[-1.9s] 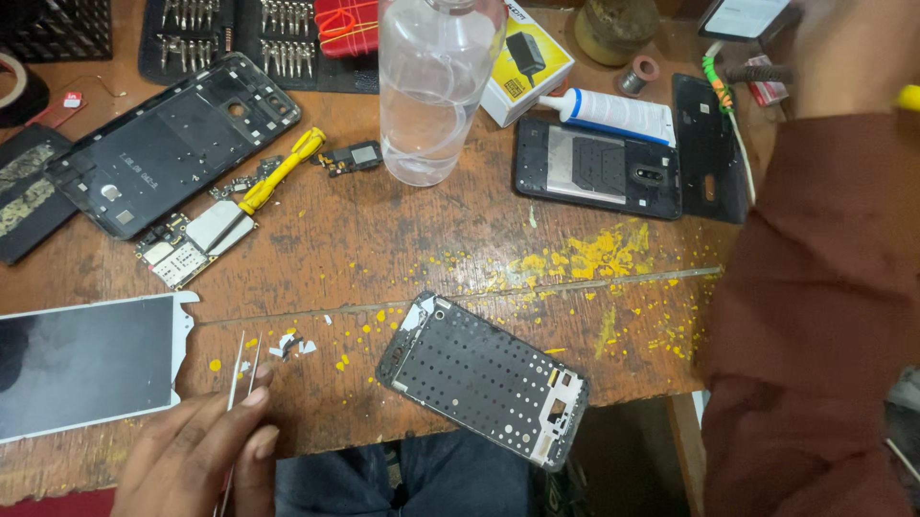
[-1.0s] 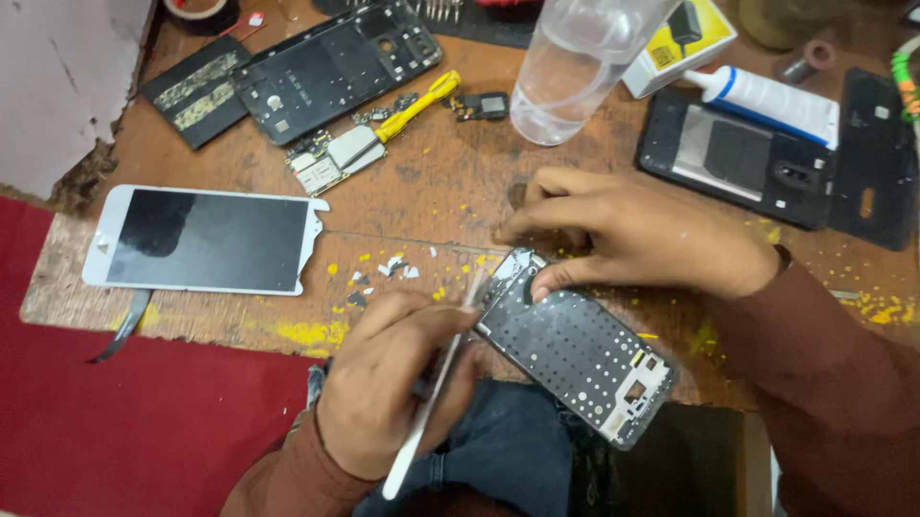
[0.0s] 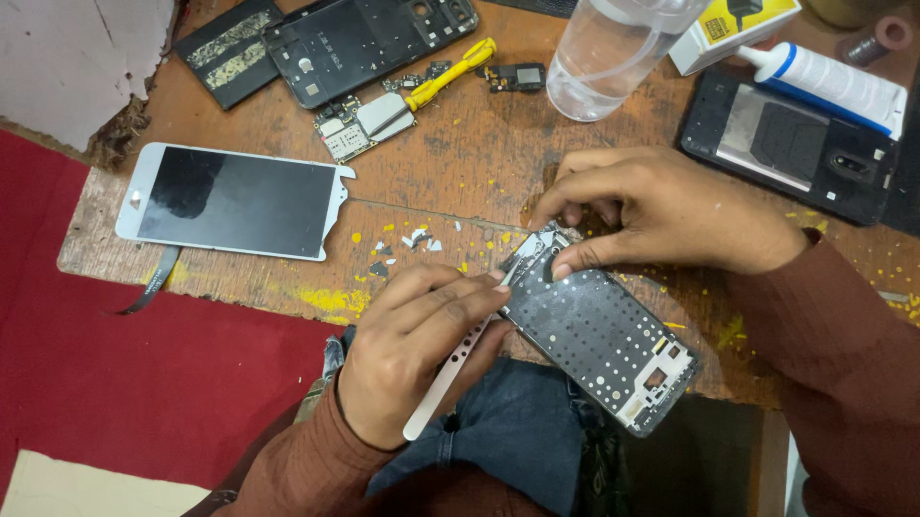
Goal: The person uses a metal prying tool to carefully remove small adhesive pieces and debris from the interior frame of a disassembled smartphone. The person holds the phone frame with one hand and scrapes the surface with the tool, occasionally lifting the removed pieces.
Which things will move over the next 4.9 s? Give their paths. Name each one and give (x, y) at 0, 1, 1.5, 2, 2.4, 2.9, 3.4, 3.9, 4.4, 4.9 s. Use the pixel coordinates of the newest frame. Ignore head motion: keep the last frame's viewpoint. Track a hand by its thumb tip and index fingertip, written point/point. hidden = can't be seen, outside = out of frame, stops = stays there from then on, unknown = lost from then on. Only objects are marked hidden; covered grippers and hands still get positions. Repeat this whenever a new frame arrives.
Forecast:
perforated smartphone mid-frame: (597, 327) (574, 337) (566, 332) (548, 324) (565, 325) (598, 314) (597, 310) (588, 315) stops
metal tweezers: (460, 355) (464, 344) (464, 338) (461, 326) (467, 343) (456, 373) (460, 368) (444, 366) (443, 365) (450, 370)
left hand: (503, 332)/(503, 292) (506, 324)/(499, 284) (506, 318)/(501, 278) (498, 299)/(492, 263) (510, 320)/(500, 277) (504, 345)/(491, 305) (498, 342)/(489, 305) (494, 340)/(482, 301) (489, 332)/(477, 298) (486, 328)/(484, 297)
right hand: (562, 279)/(534, 228) (555, 282)/(547, 221) (550, 273)/(575, 227) (540, 278)/(575, 230) (548, 304)/(570, 238) (561, 303)/(543, 252) (555, 308)/(543, 246) (555, 344)/(536, 246) stops

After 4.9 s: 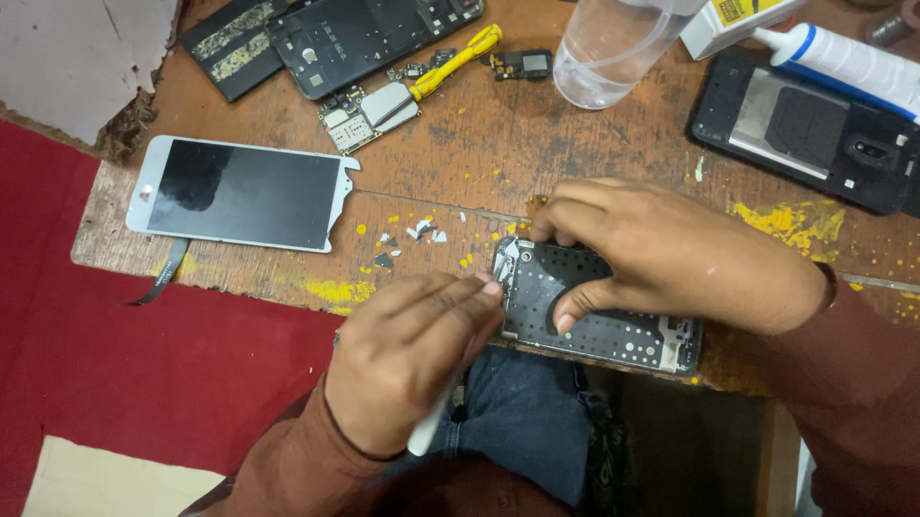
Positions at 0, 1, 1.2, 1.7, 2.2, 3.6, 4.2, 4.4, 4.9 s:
metal tweezers: (457, 362) (464, 352) (460, 352) (467, 353) (434, 329) (454, 355) (446, 348) (448, 350) (420, 320)
left hand: (494, 319)/(492, 289) (491, 315)/(496, 279) (493, 308)/(493, 284) (487, 314)/(496, 277) (485, 288)/(473, 283) (466, 329)/(494, 276) (481, 307)/(493, 274) (479, 307)/(492, 274) (472, 284)/(473, 259)
right hand: (566, 330)/(543, 232) (564, 332)/(538, 228) (563, 331)/(537, 229) (564, 333)/(535, 229) (563, 333)/(533, 229) (562, 334)/(520, 229) stops

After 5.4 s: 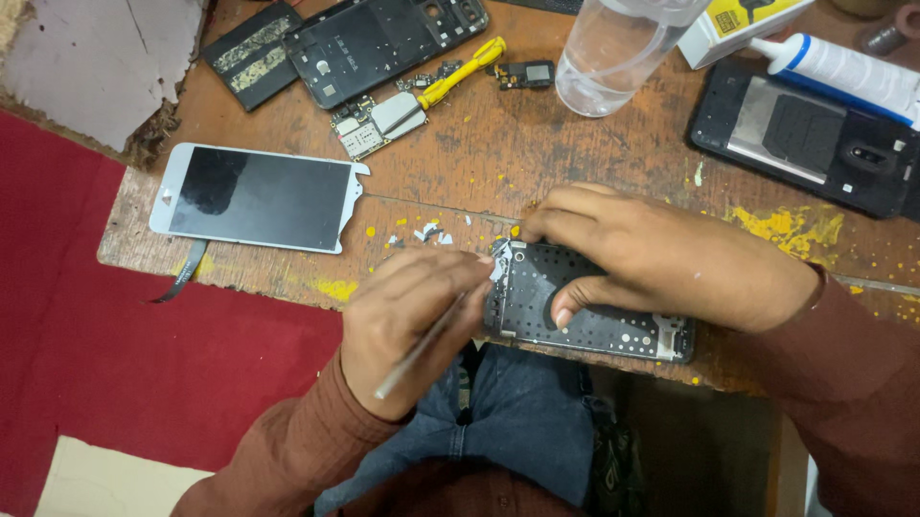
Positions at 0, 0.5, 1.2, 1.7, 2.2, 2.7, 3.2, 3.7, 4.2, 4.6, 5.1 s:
metal tweezers: (438, 326) (460, 344) (450, 332) (411, 275) (408, 283) (392, 292) (428, 320) (422, 315) (409, 326) (407, 336) (414, 334)
left hand: (481, 289)/(483, 265) (472, 311)/(498, 260) (480, 289)/(485, 260) (466, 254)/(466, 237) (461, 255)/(462, 236) (454, 264)/(452, 241) (476, 289)/(477, 265) (465, 279)/(467, 257) (447, 276)/(443, 251) (454, 285)/(445, 258) (458, 281)/(447, 257)
right hand: (559, 332)/(525, 231) (562, 332)/(530, 233) (554, 329)/(526, 227) (553, 326)/(527, 229) (554, 326)/(526, 230) (559, 330)/(530, 234) (556, 327)/(531, 232) (558, 327)/(533, 233) (548, 310)/(525, 228) (524, 261)/(516, 232) (519, 255)/(529, 231)

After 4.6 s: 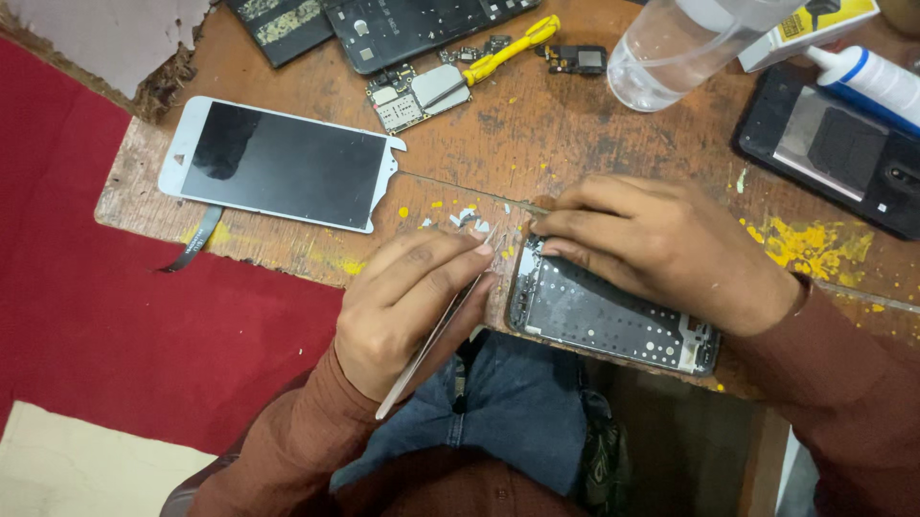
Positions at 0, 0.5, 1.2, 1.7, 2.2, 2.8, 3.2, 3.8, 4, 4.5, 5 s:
perforated smartphone mid-frame: (615, 302) (616, 308) (624, 311) (622, 301) (719, 189) (744, 191) (696, 272) (665, 301) (644, 306) (652, 311) (652, 312)
metal tweezers: (436, 326) (442, 325) (442, 322) (443, 323) (447, 319) (447, 322) (445, 323) (428, 331) (455, 360) (542, 327) (554, 338)
left hand: (485, 276)/(483, 248) (489, 272)/(485, 247) (483, 273)/(484, 248) (484, 271)/(485, 246) (489, 271)/(486, 245) (487, 272)/(485, 246) (482, 272)/(483, 247) (483, 279)/(475, 246) (528, 306)/(520, 268) (587, 273)/(584, 246) (568, 295)/(588, 245)
right hand: (556, 256)/(549, 226) (549, 249)/(561, 225) (567, 269)/(572, 223) (587, 341)/(604, 225) (676, 245)/(685, 236) (679, 261)/(698, 266) (686, 283)/(713, 268) (627, 259)/(609, 239) (598, 263)/(579, 249) (599, 263)/(595, 261) (597, 264)/(623, 263)

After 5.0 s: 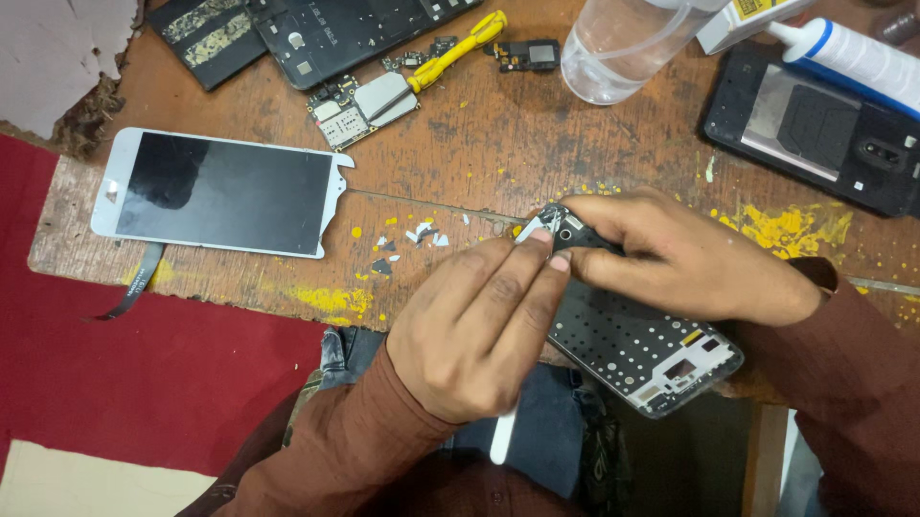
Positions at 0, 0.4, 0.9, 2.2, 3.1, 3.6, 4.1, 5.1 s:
perforated smartphone mid-frame: (627, 310) (624, 310) (628, 309) (598, 320) (569, 300) (569, 300) (579, 306) (628, 314)
metal tweezers: (523, 349) (524, 355) (473, 343) (394, 279) (383, 295) (379, 301) (384, 298) (502, 355)
left hand: (536, 302)/(550, 249) (530, 302)/(541, 252) (521, 271)/(518, 250) (476, 262)/(471, 221) (461, 262)/(449, 215) (460, 262)/(442, 223) (470, 263)/(459, 222) (548, 294)/(535, 281)
right hand: (571, 262)/(599, 259) (565, 263)/(550, 254) (571, 257)/(562, 266) (540, 295)/(528, 217) (525, 206)/(528, 194) (534, 227)/(549, 195) (550, 307)/(594, 242) (573, 294)/(583, 278)

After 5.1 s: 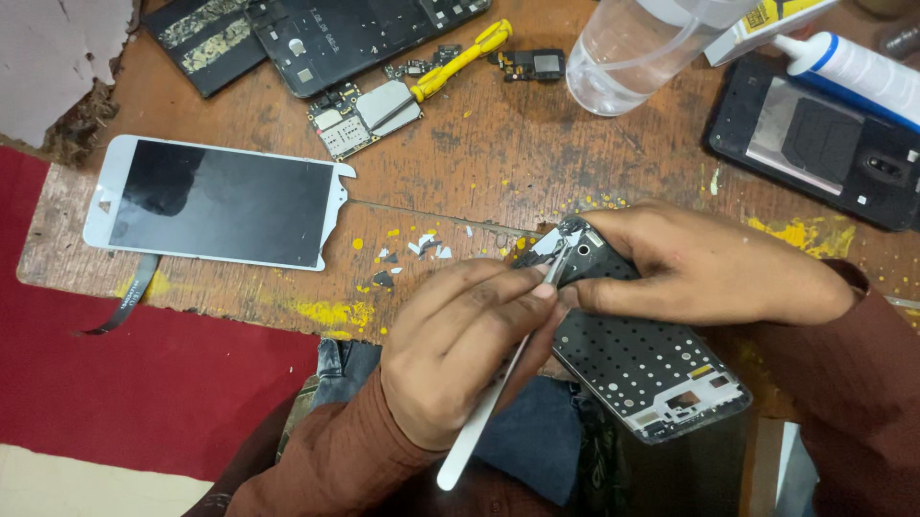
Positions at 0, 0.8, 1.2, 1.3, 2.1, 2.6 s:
perforated smartphone mid-frame: (632, 327) (644, 339) (632, 345) (622, 341) (624, 354) (633, 355)
metal tweezers: (506, 368) (535, 371) (533, 363) (529, 362) (481, 350) (497, 362)
left hand: (552, 306)/(541, 294) (552, 314)/(552, 284) (546, 307)/(548, 275) (547, 299)/(547, 271) (522, 280)/(515, 272) (536, 297)/(530, 280)
right hand: (575, 303)/(584, 287) (576, 284)/(559, 276) (568, 273)/(539, 249) (566, 269)/(549, 249) (562, 285)/(538, 253) (567, 283)/(541, 266)

